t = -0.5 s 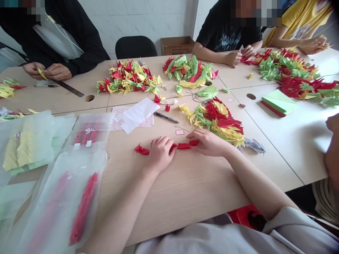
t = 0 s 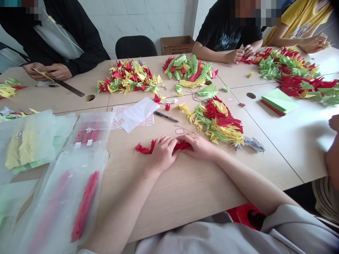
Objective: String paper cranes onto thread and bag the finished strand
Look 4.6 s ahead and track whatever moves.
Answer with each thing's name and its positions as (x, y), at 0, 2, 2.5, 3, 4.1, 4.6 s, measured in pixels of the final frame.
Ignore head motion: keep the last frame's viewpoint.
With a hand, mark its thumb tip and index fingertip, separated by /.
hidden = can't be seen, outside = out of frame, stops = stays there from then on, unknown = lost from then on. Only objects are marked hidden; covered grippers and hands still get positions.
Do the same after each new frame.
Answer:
left hand: (178, 148)/(179, 146) (178, 163)/(180, 163) (178, 161)/(181, 162) unknown

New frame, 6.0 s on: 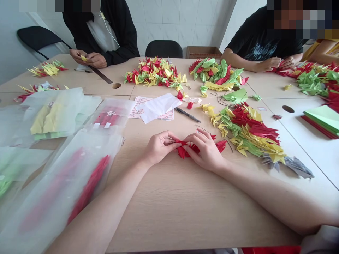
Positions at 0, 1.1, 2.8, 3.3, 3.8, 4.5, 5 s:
strand of red paper cranes: (196, 147) (200, 141) (201, 140) (200, 140) (201, 138) (196, 140) (196, 141)
left hand: (183, 144)/(179, 143) (177, 138)/(176, 141) (179, 143)/(178, 142) (179, 143)/(178, 143) (177, 141)/(174, 145) (173, 139)/(169, 142) (174, 144)/(178, 135)
right hand: (187, 146)/(185, 144) (182, 139)/(183, 142) unknown

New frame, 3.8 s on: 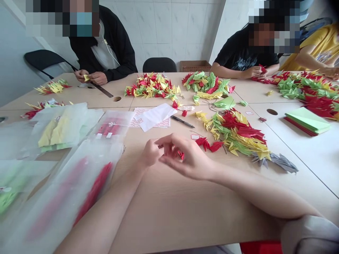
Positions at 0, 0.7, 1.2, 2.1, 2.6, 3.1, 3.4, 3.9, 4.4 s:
strand of red paper cranes: (196, 143) (192, 144) (191, 145) (193, 145) (193, 146) (191, 143) (192, 144) (192, 149) (192, 150)
left hand: (174, 146)/(172, 151) (170, 145)/(167, 148) (171, 149)/(175, 141) (178, 149)/(177, 152) (177, 147)/(178, 152) (182, 153)/(180, 142) (180, 150)/(179, 146) (177, 148)/(176, 145) (175, 149)/(176, 147)
right hand: (164, 168)/(158, 152) (184, 147)/(178, 140) (182, 145)/(179, 146) (180, 147)/(181, 146) (179, 145)/(181, 148) (186, 137)/(185, 141) (187, 140)/(186, 144) (181, 151)/(180, 148) (182, 150)/(179, 148)

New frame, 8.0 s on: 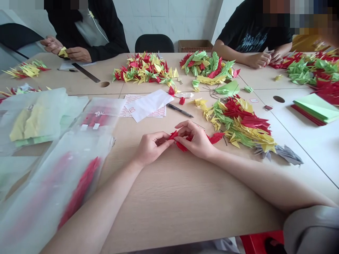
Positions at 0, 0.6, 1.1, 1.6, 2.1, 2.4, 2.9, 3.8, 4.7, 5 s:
left hand: (175, 142)/(175, 142) (176, 145)/(175, 148) (174, 141)/(174, 147) (166, 131)/(165, 132) (172, 138)/(170, 134) (171, 137)/(169, 135) (173, 143)/(174, 139) (170, 141)/(172, 141) (174, 146)/(175, 148) (170, 137)/(174, 144)
right hand: (175, 139)/(176, 130) (173, 142)/(178, 142) (175, 138)/(177, 141) (178, 142)/(173, 130) (181, 137)/(176, 134) (178, 142)/(174, 133) (181, 138)/(176, 135) (176, 143)/(175, 140) (176, 141)/(176, 144) (176, 142)/(176, 135)

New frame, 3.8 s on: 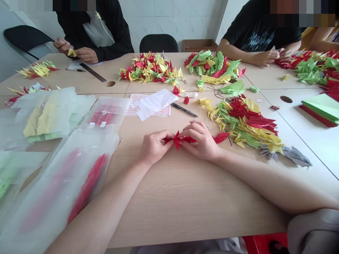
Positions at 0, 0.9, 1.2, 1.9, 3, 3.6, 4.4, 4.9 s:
left hand: (174, 140)/(177, 140) (179, 144)/(180, 147) (175, 136)/(179, 142) (178, 141)/(176, 142) (176, 138)/(176, 137) (175, 142)/(180, 141) (174, 141)/(178, 139) (174, 141)/(178, 139)
right hand: (181, 141)/(180, 139) (181, 140)/(181, 143) (181, 140)/(181, 133) (180, 142)/(182, 138) (185, 135)/(185, 136) (187, 136)/(185, 137) (189, 140)/(184, 140) (189, 139)/(183, 140)

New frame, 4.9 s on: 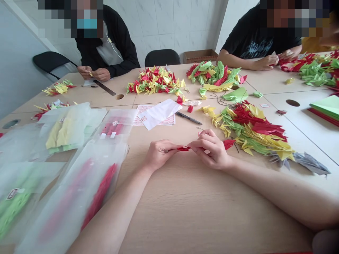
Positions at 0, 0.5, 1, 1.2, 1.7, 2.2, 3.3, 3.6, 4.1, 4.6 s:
right hand: (195, 148)/(189, 148) (195, 147)/(190, 149) (195, 145)/(194, 147) (194, 143)/(196, 146) (196, 141)/(193, 143) (196, 141)/(194, 144) stops

